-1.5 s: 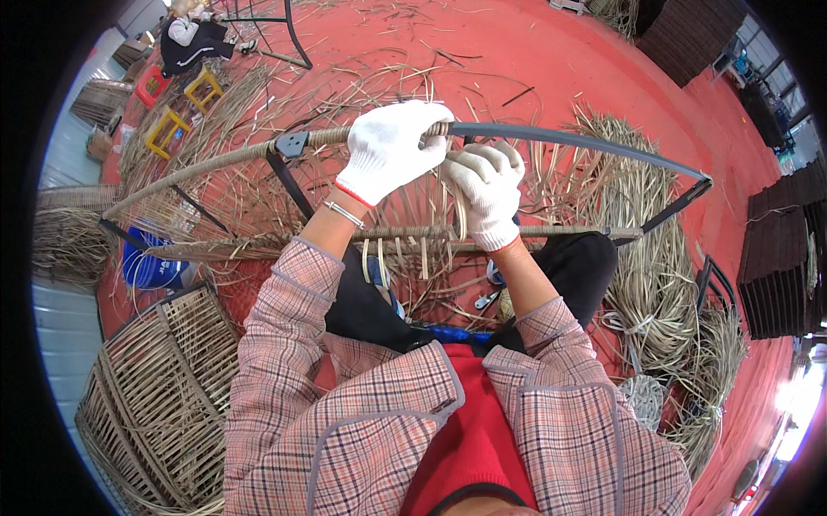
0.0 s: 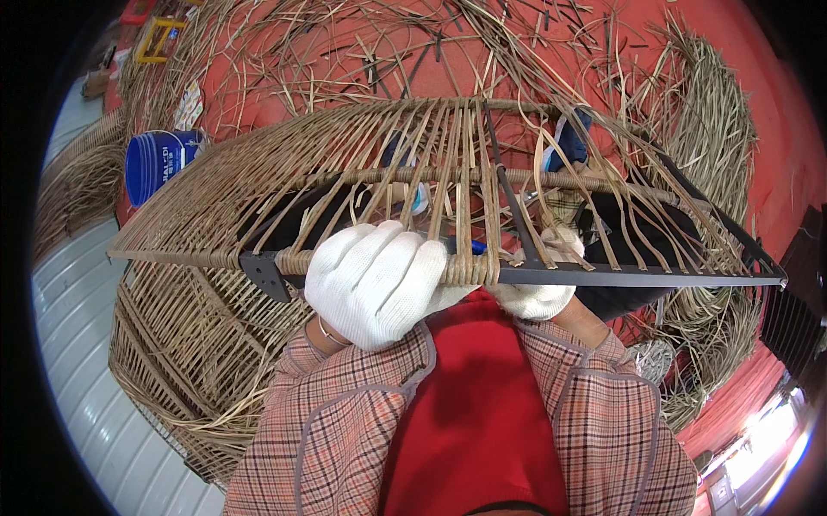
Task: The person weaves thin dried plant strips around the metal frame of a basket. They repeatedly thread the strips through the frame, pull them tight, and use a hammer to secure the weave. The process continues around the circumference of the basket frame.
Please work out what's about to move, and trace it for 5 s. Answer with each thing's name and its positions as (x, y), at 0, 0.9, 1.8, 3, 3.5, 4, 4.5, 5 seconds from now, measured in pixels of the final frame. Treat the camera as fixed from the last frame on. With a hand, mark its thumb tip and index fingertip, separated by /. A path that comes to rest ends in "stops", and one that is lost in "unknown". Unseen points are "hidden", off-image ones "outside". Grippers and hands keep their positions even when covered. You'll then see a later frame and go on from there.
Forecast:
metal basket frame with woven strips: (433, 200) (435, 87) (446, 25) (465, 14) (459, 8) (457, 10) (450, 10) (458, 19)
thin dried plant strip: (540, 193) (548, 52) (509, 29) hidden hidden hidden hidden hidden
left hand: (464, 280)/(434, 239) (479, 8)/outside (467, 30)/(479, 13) (452, 15)/(465, 5) (452, 12)/outside (451, 13)/outside (449, 12)/outside (458, 21)/(471, 10)
right hand: (507, 258)/(499, 239) (567, 96)/(566, 70) (534, 29)/(540, 28) (612, 375)/(624, 376) (630, 356)/(644, 353) (564, 308)/(565, 306) (564, 247)/(561, 248) (494, 205)/(493, 206)

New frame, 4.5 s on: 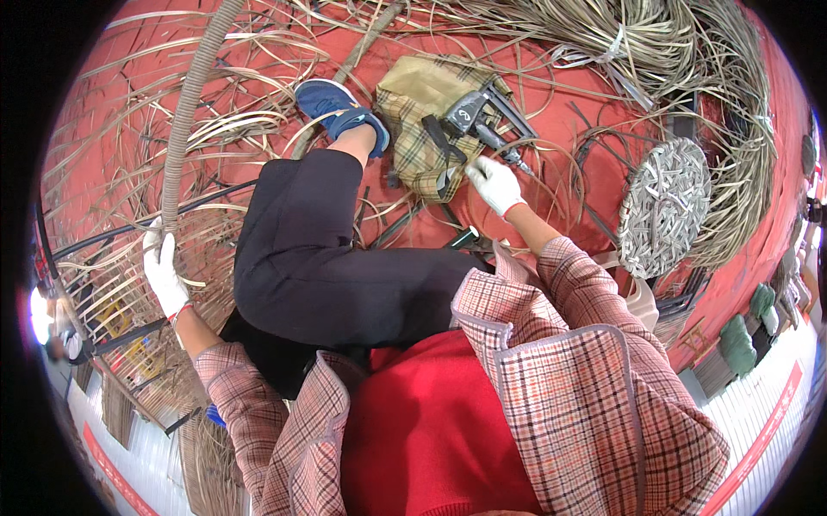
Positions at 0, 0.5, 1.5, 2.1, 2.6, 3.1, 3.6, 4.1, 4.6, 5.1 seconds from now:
metal basket frame with woven strips: (168, 226) (172, 235) (176, 242) (181, 234) (182, 231) (178, 232) (178, 233) (175, 237) stops
thin dried plant strip: hidden hidden (148, 206) (147, 185) (145, 180) stops
pointed metal weaving tool: hidden hidden (438, 142) (177, 200) (180, 198) (181, 198) (180, 200) (184, 196) (218, 156) (210, 164)
left hand: (168, 233)/(159, 218) (174, 237)/(166, 217) (165, 212)/(160, 197) (168, 195)/(161, 186) (175, 186)/(159, 183) (175, 186)/(160, 183) (176, 185)/(159, 183) (176, 190)/(162, 187) stops
right hand: (466, 168)/(468, 167) (395, 189)/(398, 187) (432, 155)/(426, 141) (205, 202)/(185, 197) (210, 203)/(191, 196) (210, 205)/(190, 197) (208, 206)/(189, 199) (217, 207)/(192, 194) (232, 174)/(230, 156) (229, 183)/(228, 167)

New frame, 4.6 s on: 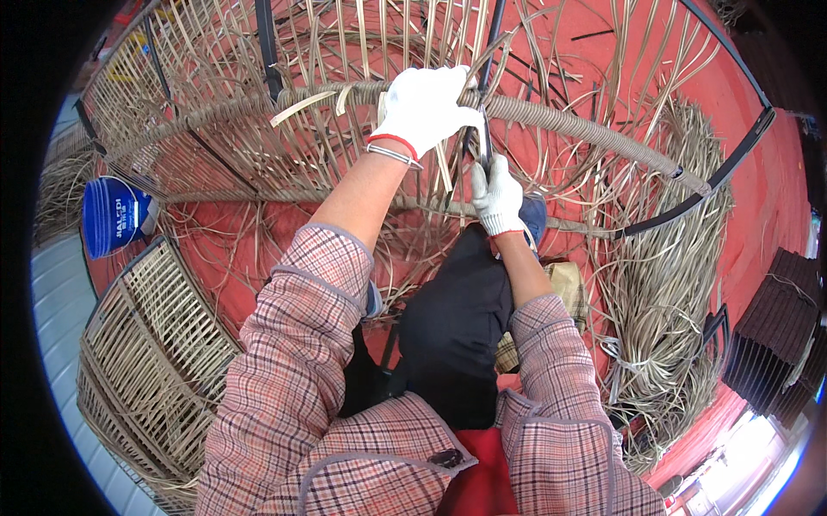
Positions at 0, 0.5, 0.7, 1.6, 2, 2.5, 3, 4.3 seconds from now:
metal basket frame with woven strips: (394, 103) (401, 100) (393, 103) (387, 103) (383, 105) (386, 106) (385, 117) (376, 147)
thin dried plant strip: (486, 55) (487, 57) (489, 57) (494, 64) (494, 73) (495, 71) (481, 76) (484, 156)
pointed metal weaving tool: (486, 144) (496, 151) (497, 153) (494, 150) (486, 133) (538, 116) hidden hidden
left hand: (482, 119)/(466, 82) (480, 117)/(467, 86) (479, 119)/(468, 86) (481, 115)/(467, 89) (477, 117)/(466, 93) (478, 117)/(470, 93) (467, 133)/(464, 87) (448, 221)/(465, 199)
right hand: (470, 167)/(485, 158) (482, 181)/(495, 174) (487, 182)/(501, 174) (485, 177)/(499, 172) (472, 144)/(485, 135) (514, 144)/(508, 149) (525, 198)/(534, 181) (538, 281)/(560, 212)

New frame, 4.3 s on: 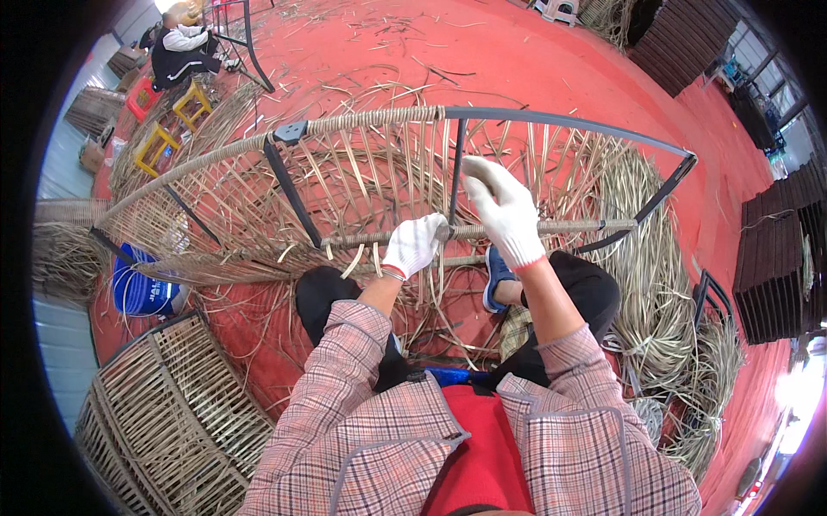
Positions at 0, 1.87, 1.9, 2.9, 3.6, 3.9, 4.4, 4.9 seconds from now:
metal basket frame with woven strips: (388, 200) (406, 251) (407, 250) (421, 252) (424, 255) (414, 248) (426, 260) (443, 265)
thin dried plant strip: (446, 193) (448, 221) (450, 224) (457, 125) (579, 92) (580, 123) (545, 171) (532, 159)
left hand: (436, 240)/(442, 220) (442, 198)/(438, 177) (443, 196)/(439, 176) (452, 193)/(452, 173) (450, 194)/(452, 165) (438, 204)/(444, 172) (448, 273)/(455, 245) (447, 267)/(450, 236)
right hand: (465, 186)/(465, 165) (443, 236)/(439, 232) (447, 243)/(443, 240) (465, 111)/(476, 104) (704, 235)/(720, 204) (441, 231)/(453, 191) (427, 287)/(431, 264) (420, 279)/(428, 241)

